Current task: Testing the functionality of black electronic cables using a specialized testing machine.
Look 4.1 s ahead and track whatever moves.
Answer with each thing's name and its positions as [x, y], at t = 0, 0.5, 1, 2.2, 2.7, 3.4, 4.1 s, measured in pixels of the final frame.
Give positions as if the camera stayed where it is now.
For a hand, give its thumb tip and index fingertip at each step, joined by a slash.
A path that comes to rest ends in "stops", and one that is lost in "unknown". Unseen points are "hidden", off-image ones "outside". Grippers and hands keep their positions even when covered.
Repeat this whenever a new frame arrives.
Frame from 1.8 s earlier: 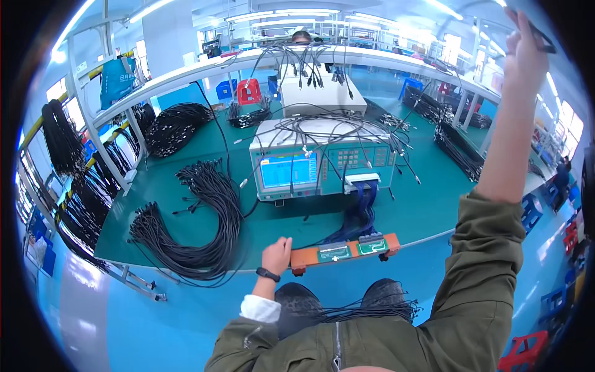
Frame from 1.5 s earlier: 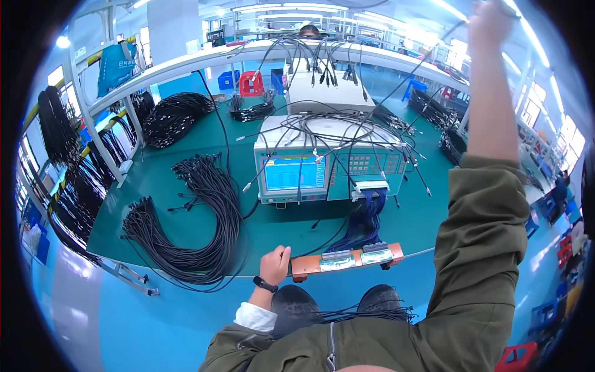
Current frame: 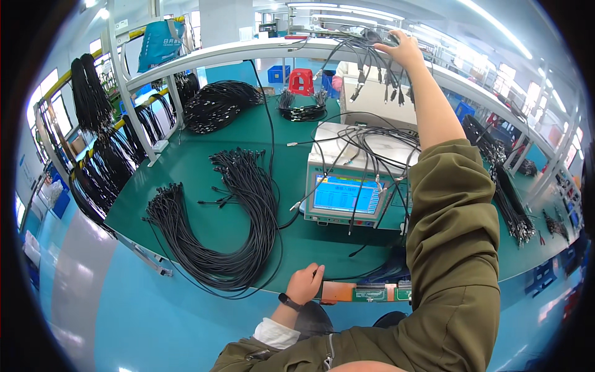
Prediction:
black cable: [381, 267] [400, 256] [445, 338] [395, 341] [391, 347] [385, 363] [385, 363]
left hand: [321, 269]/[315, 275] [314, 267]/[314, 269] [239, 305]/[252, 297] [362, 299]/[363, 312] [362, 299]/[366, 312] [306, 290]/[320, 303] [328, 354]/[332, 355]

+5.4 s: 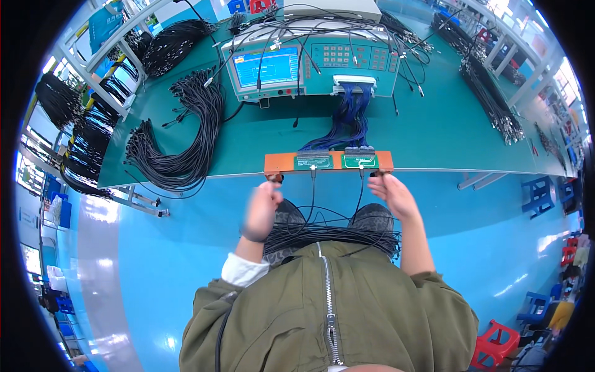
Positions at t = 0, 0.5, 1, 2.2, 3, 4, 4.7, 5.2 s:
black cable: [330, 244] [334, 233] hidden hidden hidden [315, 252] hidden hidden
black cable: [330, 216] [332, 214] [338, 216] [335, 214] [334, 219] [313, 266] stops
black cable: hidden hidden hidden hidden hidden hidden [284, 186] [310, 233]
left hand: [269, 185]/[278, 185] [320, 171]/[325, 178] [314, 180]/[321, 187] [310, 176]/[316, 183] [311, 175]/[316, 182] [202, 264]/[201, 266] [287, 256]/[286, 267] [174, 242]/[174, 244]
right hand: [386, 176]/[376, 180] [361, 172]/[356, 181] unknown

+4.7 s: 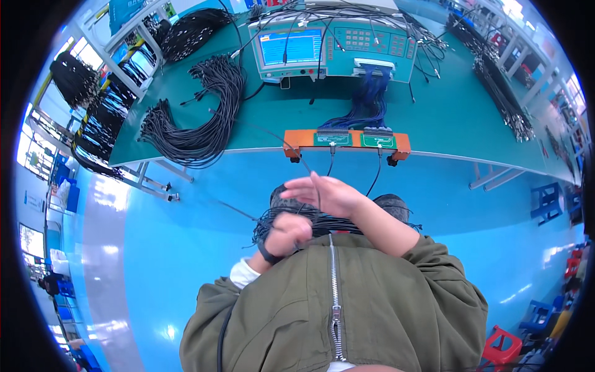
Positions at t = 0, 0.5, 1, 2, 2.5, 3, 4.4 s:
black cable: [344, 219] [344, 219] [344, 219] [340, 225] hidden hidden [323, 251]
black cable: [302, 163] [327, 212] [338, 239] [365, 243] [360, 207] [354, 212] [333, 235]
left hand: [303, 230]/[301, 242] [184, 217]/[184, 218] [171, 220]/[173, 215] [325, 146]/[332, 153] [334, 157]/[339, 167] [331, 153]/[335, 160] [216, 231]/[214, 228]
right hand: [308, 179]/[293, 188] [469, 181]/[466, 192] [492, 221]/[489, 216] [380, 154]/[372, 162] [380, 155]/[373, 165] [381, 151]/[372, 158] [443, 234]/[442, 227]

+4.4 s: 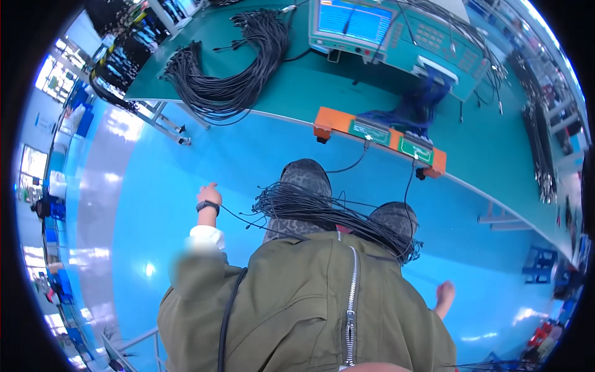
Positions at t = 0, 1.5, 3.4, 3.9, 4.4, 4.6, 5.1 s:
black cable: [339, 228] [339, 228] hidden hidden hidden hidden [327, 242]
black cable: hidden [334, 240] [362, 260] [362, 263] [362, 265] [362, 265] [348, 242]
left hand: [214, 191]/[213, 187] [178, 184]/[183, 182] [357, 142]/[364, 154] unknown
right hand: [442, 260]/[443, 252] [477, 284]/[476, 275] unknown

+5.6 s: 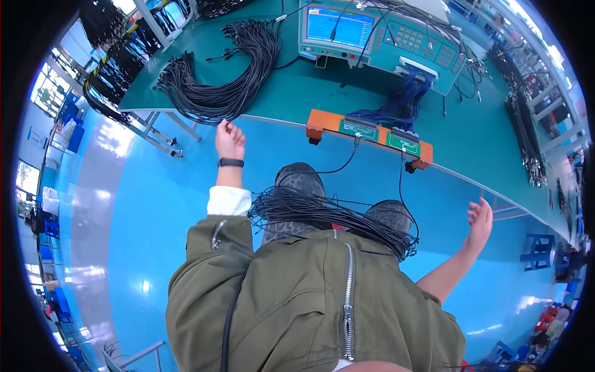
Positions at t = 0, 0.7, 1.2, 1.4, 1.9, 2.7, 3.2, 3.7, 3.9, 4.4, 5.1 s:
black cable: [344, 228] [344, 228] [344, 228] [344, 228] [356, 224] hidden hidden hidden [333, 239] hidden hidden
black cable: [244, 98] [350, 207] [341, 245] [354, 245] [361, 245] [361, 244] [359, 245] [355, 240] [347, 242] stops
black cable: hidden hidden hidden hidden hidden hidden hidden hidden hidden [264, 98] [276, 94]
left hand: [224, 120]/[231, 128] [196, 164]/[198, 164] [174, 173]/[178, 167] [224, 144]/[233, 136] [345, 130]/[352, 140] [354, 145]/[359, 153] [352, 145]/[355, 153] [341, 142]/[345, 148] [245, 169]/[249, 161] [253, 133]/[260, 140] [262, 127]/[260, 138]
right hand: [487, 204]/[480, 199] [506, 222]/[504, 221] [504, 272]/[504, 264] [483, 229]/[483, 223] [406, 154]/[395, 160] [403, 155]/[394, 159] [405, 154]/[394, 159] [419, 177]/[416, 173] [460, 233]/[463, 230] [458, 223]/[459, 224] [410, 182]/[401, 183]

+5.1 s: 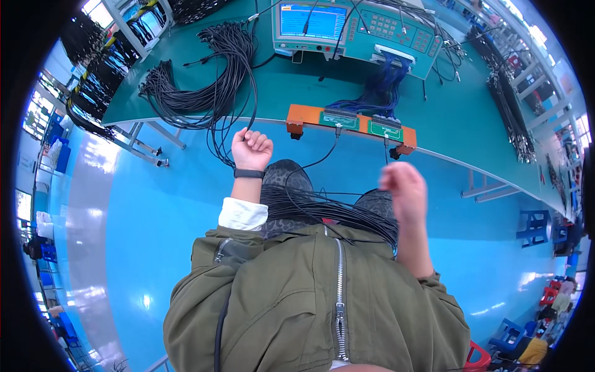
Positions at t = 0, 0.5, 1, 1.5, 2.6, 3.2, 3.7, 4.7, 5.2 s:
black cable: [337, 234] [337, 234] [337, 234] [337, 234] [337, 234] [337, 234] [337, 234] [346, 215] hidden
black cable: [255, 93] [291, 99] [368, 174] [334, 157] [324, 96] [341, 183] [333, 234] [344, 233] [339, 227]
black cable: hidden hidden [337, 144] [277, 139] [333, 68] [348, 85] stops
left hand: [244, 127]/[242, 138] [309, 187]/[310, 208] [223, 162]/[229, 157] [321, 154]/[331, 149] [182, 69]/[186, 66] [162, 124]/[172, 123] [153, 194]/[160, 188] [337, 138]/[344, 145] unknown
right hand: [395, 168]/[386, 169] [319, 126]/[302, 132] [487, 156]/[482, 137] [358, 147]/[361, 159] [497, 131]/[492, 124] [501, 225]/[496, 214] [488, 232]/[482, 239] [385, 146]/[377, 152] [385, 146]/[378, 152]

